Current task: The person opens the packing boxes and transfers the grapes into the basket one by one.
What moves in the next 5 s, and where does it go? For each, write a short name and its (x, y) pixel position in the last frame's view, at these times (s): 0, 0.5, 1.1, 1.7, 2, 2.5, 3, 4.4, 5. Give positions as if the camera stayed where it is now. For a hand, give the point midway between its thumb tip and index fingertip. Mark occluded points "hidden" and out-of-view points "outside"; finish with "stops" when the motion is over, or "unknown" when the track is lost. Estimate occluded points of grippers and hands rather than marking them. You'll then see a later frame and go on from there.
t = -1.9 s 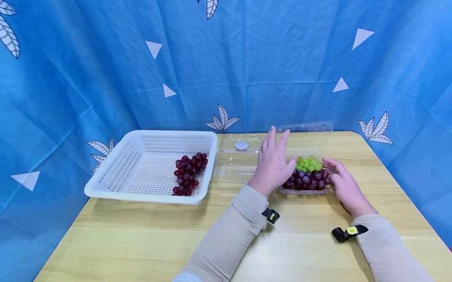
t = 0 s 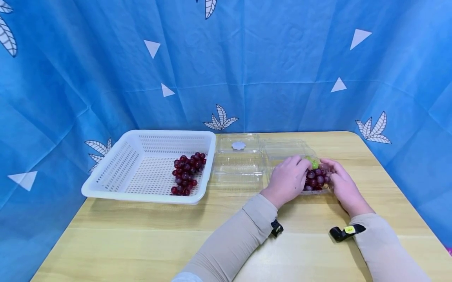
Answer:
bunch of dark red grapes with stem: (310, 179) (310, 168) (298, 161) (298, 162) (298, 162) (301, 159) (300, 154) (276, 137) (247, 126)
left hand: (306, 170) (301, 156) (292, 157) (299, 162) (295, 162) (299, 157) (300, 151) (273, 126) (241, 113)

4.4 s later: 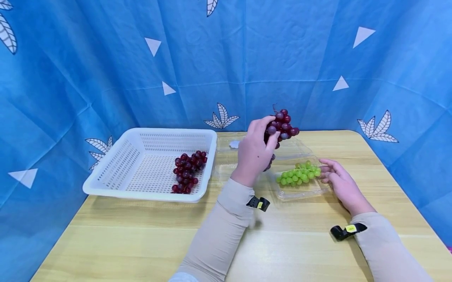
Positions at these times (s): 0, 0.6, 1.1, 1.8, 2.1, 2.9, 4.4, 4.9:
bunch of dark red grapes with stem: (278, 135) (248, 124) (220, 129) (166, 141) (160, 142) (158, 164) hidden (163, 174)
left hand: (274, 124) (243, 111) (213, 111) (164, 119) (161, 121) (165, 153) (204, 145) (248, 158)

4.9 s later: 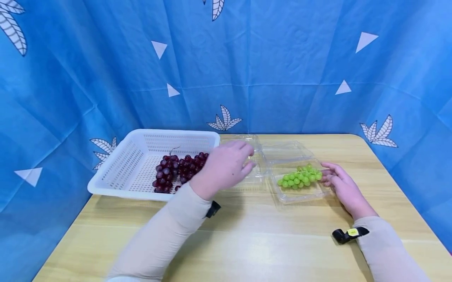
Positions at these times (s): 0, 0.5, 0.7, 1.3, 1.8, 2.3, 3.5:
bunch of green grapes: (301, 178) (301, 178) (301, 178) (310, 177) (308, 174) (307, 158) (140, 136)
left hand: (252, 160) (297, 175) (306, 181) (310, 180) (303, 174) (298, 157) (132, 136)

